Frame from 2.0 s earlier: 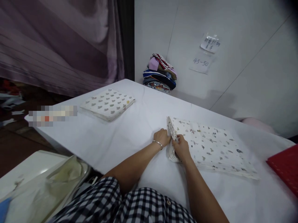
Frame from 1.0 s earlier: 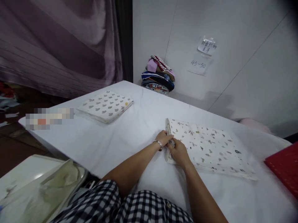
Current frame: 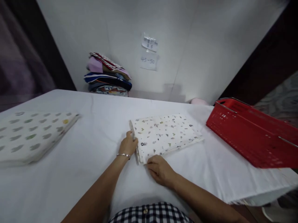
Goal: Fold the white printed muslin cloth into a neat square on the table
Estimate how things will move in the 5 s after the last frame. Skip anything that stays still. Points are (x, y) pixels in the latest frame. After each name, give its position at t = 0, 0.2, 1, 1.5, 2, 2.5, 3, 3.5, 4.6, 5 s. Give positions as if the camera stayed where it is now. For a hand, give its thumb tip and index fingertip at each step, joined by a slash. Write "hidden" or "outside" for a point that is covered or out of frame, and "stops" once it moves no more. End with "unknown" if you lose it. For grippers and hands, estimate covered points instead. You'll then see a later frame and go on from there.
white printed muslin cloth: (164, 134) (164, 134) (159, 137) (160, 135) (157, 129) (159, 126) stops
left hand: (136, 139)/(132, 132) (136, 137)/(132, 132) (129, 132)/(122, 128) (130, 128)/(122, 125) unknown
right hand: (151, 169)/(146, 171) (168, 162)/(162, 161) (187, 127)/(188, 128) (181, 121)/(184, 121) (179, 117)/(182, 119) (188, 132)/(189, 132) (183, 133)/(181, 132) (168, 140)/(165, 140) stops

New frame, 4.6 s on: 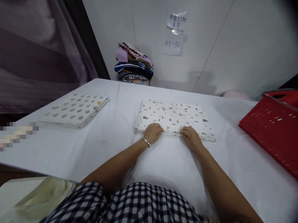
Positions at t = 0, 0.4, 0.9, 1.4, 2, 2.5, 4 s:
left hand: (164, 131)/(163, 133) (164, 131)/(163, 132) (166, 133)/(167, 131) (167, 131)/(167, 133) (167, 131)/(166, 131) (174, 132)/(173, 133) (174, 133)/(174, 133)
right hand: (182, 133)/(178, 134) (182, 133)/(178, 134) (182, 132)/(179, 133) (181, 133)/(179, 134) (196, 135)/(193, 134) (194, 134)/(190, 134) (208, 137)/(203, 135)

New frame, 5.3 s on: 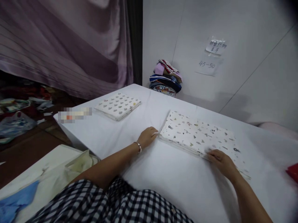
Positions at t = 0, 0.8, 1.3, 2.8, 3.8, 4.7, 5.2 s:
white printed muslin cloth: (198, 138) (197, 136) (196, 135) stops
left hand: (157, 134)/(159, 133) (163, 132)/(163, 132) (163, 125)/(164, 126) (168, 124)/(168, 125) (166, 125)/(165, 126) stops
right hand: (207, 155)/(205, 156) (164, 126)/(166, 127) (167, 127)/(167, 129) (167, 120)/(170, 120) (168, 120)/(170, 121) (167, 121)/(167, 122) (170, 116)/(170, 113)

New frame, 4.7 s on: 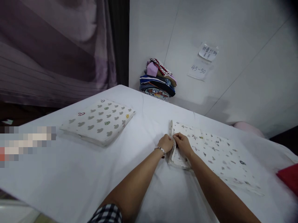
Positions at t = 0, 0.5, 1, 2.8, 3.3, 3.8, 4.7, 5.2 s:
white printed muslin cloth: (208, 152) (208, 152) (208, 151) (209, 152) (213, 163) (211, 164) (203, 164) (198, 163)
left hand: (172, 140)/(170, 140) (172, 142)/(170, 140) (172, 143)/(170, 142) (180, 143)/(173, 148) (179, 161)/(172, 161) (174, 164)/(168, 163) (183, 157)/(178, 143) (180, 159)/(176, 146)
right hand: (174, 137)/(172, 138) (174, 129)/(173, 125) (173, 127)/(172, 123) (250, 177)/(254, 182) (258, 190)/(262, 186) unknown

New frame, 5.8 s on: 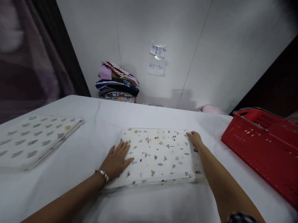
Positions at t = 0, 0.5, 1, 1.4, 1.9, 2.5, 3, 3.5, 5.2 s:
white printed muslin cloth: (156, 155) (157, 154) (157, 155) (157, 155) (155, 154) (157, 154) (161, 158) (160, 158) (181, 156)
left hand: (132, 159)/(131, 146) (138, 147)/(135, 136) unknown
right hand: (186, 133)/(188, 134) (168, 133)/(169, 127) (156, 138)/(159, 130) (151, 146)/(154, 138) (197, 171)/(195, 162) (198, 168)/(202, 162) (204, 166)/(207, 165) (206, 167)/(208, 164) (200, 148)/(181, 151)

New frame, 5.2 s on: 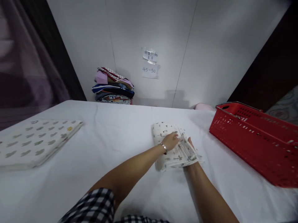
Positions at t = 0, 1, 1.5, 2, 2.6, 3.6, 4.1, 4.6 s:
white printed muslin cloth: (173, 146) (177, 145) (177, 141) (176, 141) (166, 144) (165, 142) (161, 146) (161, 147)
left hand: (180, 139)/(179, 137) (174, 171)/(175, 154) (173, 167)/(176, 154) (172, 166)/(177, 156) (144, 149)/(152, 142) (163, 166)/(170, 163) (133, 157)/(145, 155) (137, 168)/(145, 161)
right hand: (189, 137)/(174, 142) (188, 140)/(188, 141) (191, 143)/(193, 140) (193, 149)/(195, 144) (186, 151)/(185, 148) (187, 136)/(186, 134) (184, 155)/(182, 149) (186, 156)/(187, 146)

